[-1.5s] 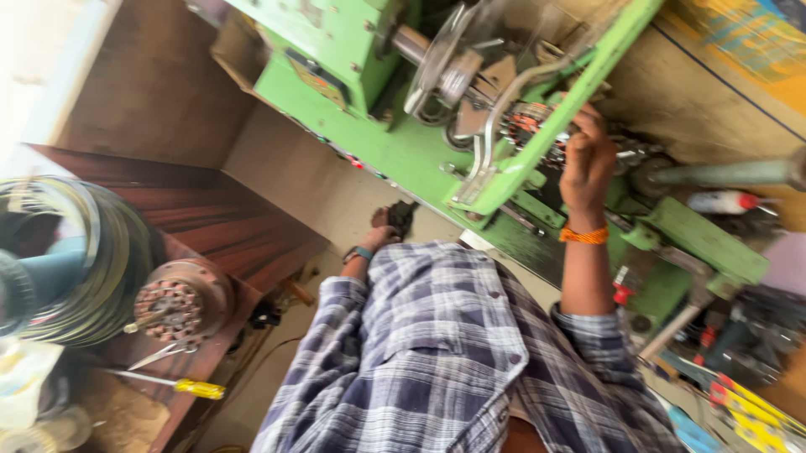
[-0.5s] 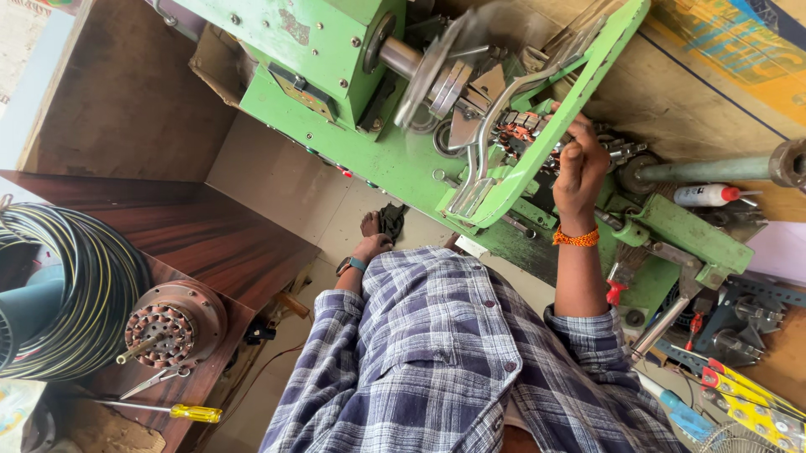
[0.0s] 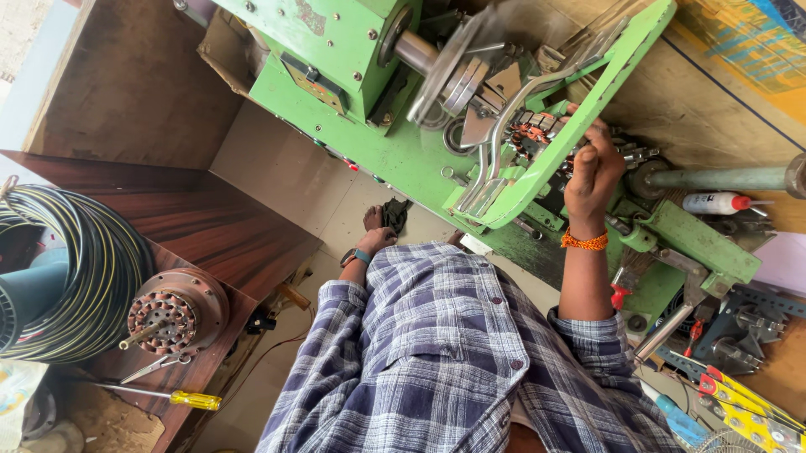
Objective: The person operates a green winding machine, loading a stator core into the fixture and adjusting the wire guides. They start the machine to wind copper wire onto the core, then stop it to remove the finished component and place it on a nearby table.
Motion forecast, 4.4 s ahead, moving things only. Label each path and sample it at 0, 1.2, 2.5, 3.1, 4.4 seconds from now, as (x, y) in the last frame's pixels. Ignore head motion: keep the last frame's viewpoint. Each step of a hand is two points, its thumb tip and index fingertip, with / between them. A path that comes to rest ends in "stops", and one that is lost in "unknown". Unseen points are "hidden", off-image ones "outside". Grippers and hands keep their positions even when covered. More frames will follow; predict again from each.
right hand: (590, 148)/(568, 120) (575, 138)/(563, 100) (579, 128)/(564, 92) (572, 135)/(559, 100) (571, 139)/(558, 100)

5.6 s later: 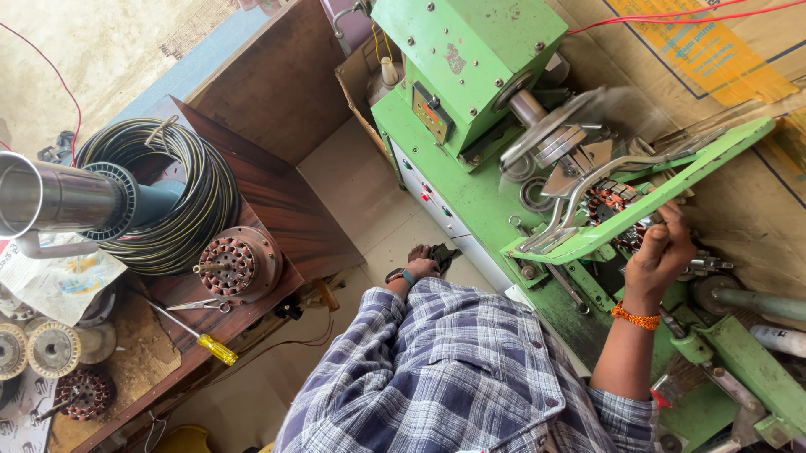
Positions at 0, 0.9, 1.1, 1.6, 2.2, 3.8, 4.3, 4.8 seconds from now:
steel flyer winding arm: (549, 128) (549, 128) (549, 128) (549, 128) (539, 88) (513, 110) (510, 114) (497, 119)
steel lever handle: (718, 440) (718, 440) (718, 440) (718, 440) (718, 440) outside outside (747, 450)
left hand: (446, 275)/(446, 268) (452, 274)/(449, 266) (451, 274)/(450, 266) (424, 235)/(429, 232) (558, 90)/(564, 79) (488, 221)/(496, 211) (494, 226)/(497, 214) (486, 225)/(483, 209)
right hand: (661, 228)/(656, 195) (660, 222)/(654, 191) (663, 217)/(655, 190) (734, 266)/(747, 240) outside/(784, 452) outside unknown

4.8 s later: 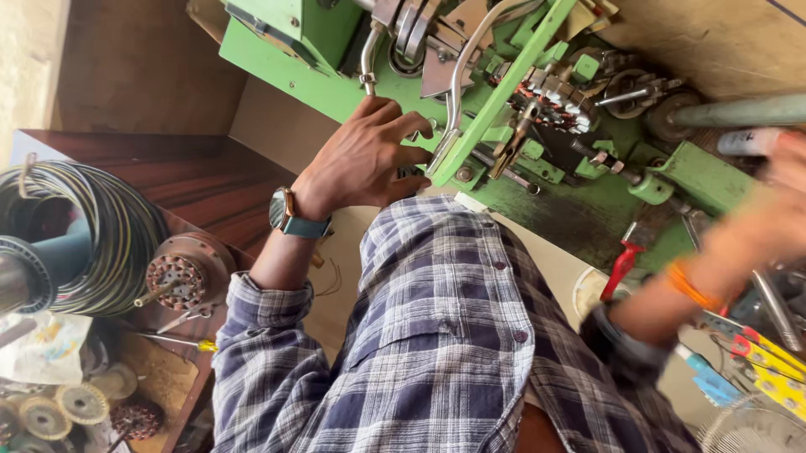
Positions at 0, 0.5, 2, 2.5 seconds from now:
copper-wound stator core: (549, 101) (519, 86) (532, 70) (536, 72)
steel flyer winding arm: (375, 35) (387, 61) (426, 74) (426, 74)
left hand: (424, 187)/(412, 166) (420, 190)/(418, 162) (500, 102)/(505, 79) (493, 100)/(501, 88)
right hand: (745, 146)/(752, 141) (523, 92)/(547, 49) (503, 80)/(535, 45) (556, 79)/(575, 40)

